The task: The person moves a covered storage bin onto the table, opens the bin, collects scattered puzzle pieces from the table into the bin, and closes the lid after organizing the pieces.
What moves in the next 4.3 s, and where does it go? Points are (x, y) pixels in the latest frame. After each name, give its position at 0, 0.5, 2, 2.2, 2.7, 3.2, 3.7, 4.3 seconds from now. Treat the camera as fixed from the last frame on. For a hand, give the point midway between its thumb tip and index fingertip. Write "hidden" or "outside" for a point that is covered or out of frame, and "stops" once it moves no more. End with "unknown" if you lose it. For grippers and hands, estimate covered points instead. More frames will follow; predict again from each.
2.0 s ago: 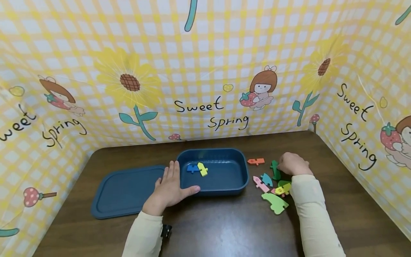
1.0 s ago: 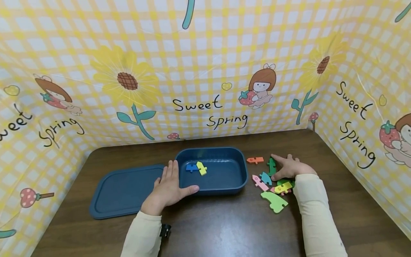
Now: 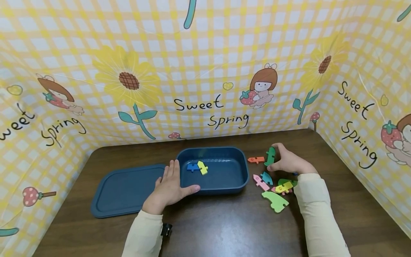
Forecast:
dark green puzzle piece: (270, 156) (261, 152) (221, 154) (216, 153) (214, 154) (209, 153) (211, 162) (213, 163)
right hand: (262, 155) (252, 152) (213, 153) (209, 154) (205, 155) (200, 154) (203, 162) (205, 163)

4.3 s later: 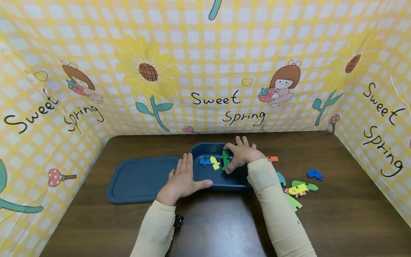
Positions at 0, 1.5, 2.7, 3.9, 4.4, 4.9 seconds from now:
right hand: (218, 159) (218, 160) (261, 152) (270, 161) (265, 156) (264, 160)

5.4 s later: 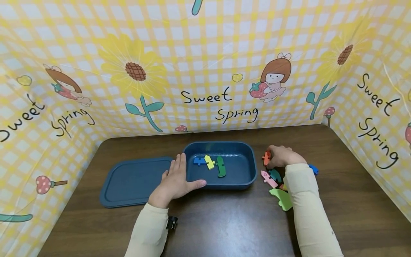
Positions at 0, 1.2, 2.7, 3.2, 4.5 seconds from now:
orange puzzle piece: (267, 158) (253, 149) (233, 159) stops
right hand: (259, 158) (246, 149) (226, 158) stops

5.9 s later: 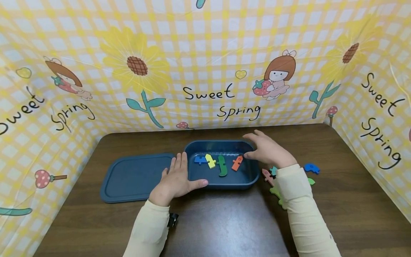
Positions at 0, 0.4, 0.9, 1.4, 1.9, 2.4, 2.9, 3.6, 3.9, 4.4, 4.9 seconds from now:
teal puzzle piece: (274, 171) (274, 171) (274, 171) (274, 161) (274, 160) (274, 158) (274, 148) (262, 144) (257, 146) (245, 148) (236, 151)
right hand: (237, 146) (258, 147) (265, 167) (268, 161) (268, 164) (272, 159) (269, 150) (258, 147) (252, 148) (241, 152) (232, 153)

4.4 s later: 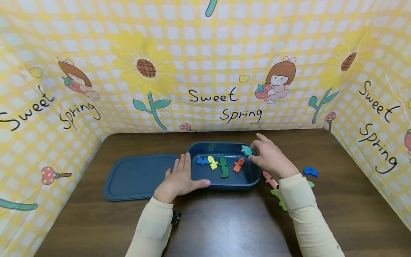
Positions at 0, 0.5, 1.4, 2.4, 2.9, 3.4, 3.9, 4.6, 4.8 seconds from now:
teal puzzle piece: (247, 150) (238, 152) (233, 153) (233, 159) stops
pink puzzle piece: (270, 180) (270, 180) (270, 180) (270, 180) (269, 178) (267, 168) stops
right hand: (243, 153) (235, 154) (229, 151) (261, 171) (258, 173) (265, 172) (258, 171) (256, 168) (256, 167)

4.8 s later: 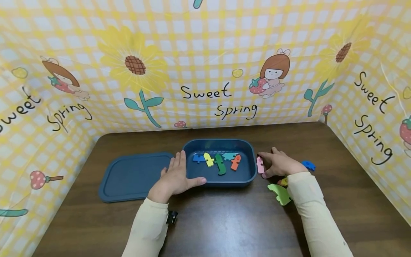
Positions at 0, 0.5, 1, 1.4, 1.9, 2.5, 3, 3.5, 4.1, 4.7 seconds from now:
pink puzzle piece: (260, 165) (261, 164) (260, 157) (260, 154) (248, 155) (245, 159) (246, 159) (246, 159) (245, 161) (241, 171)
right hand: (252, 164) (252, 163) (253, 158) (252, 155) (241, 156) (238, 159) (239, 160) (239, 160) (238, 160) (249, 150)

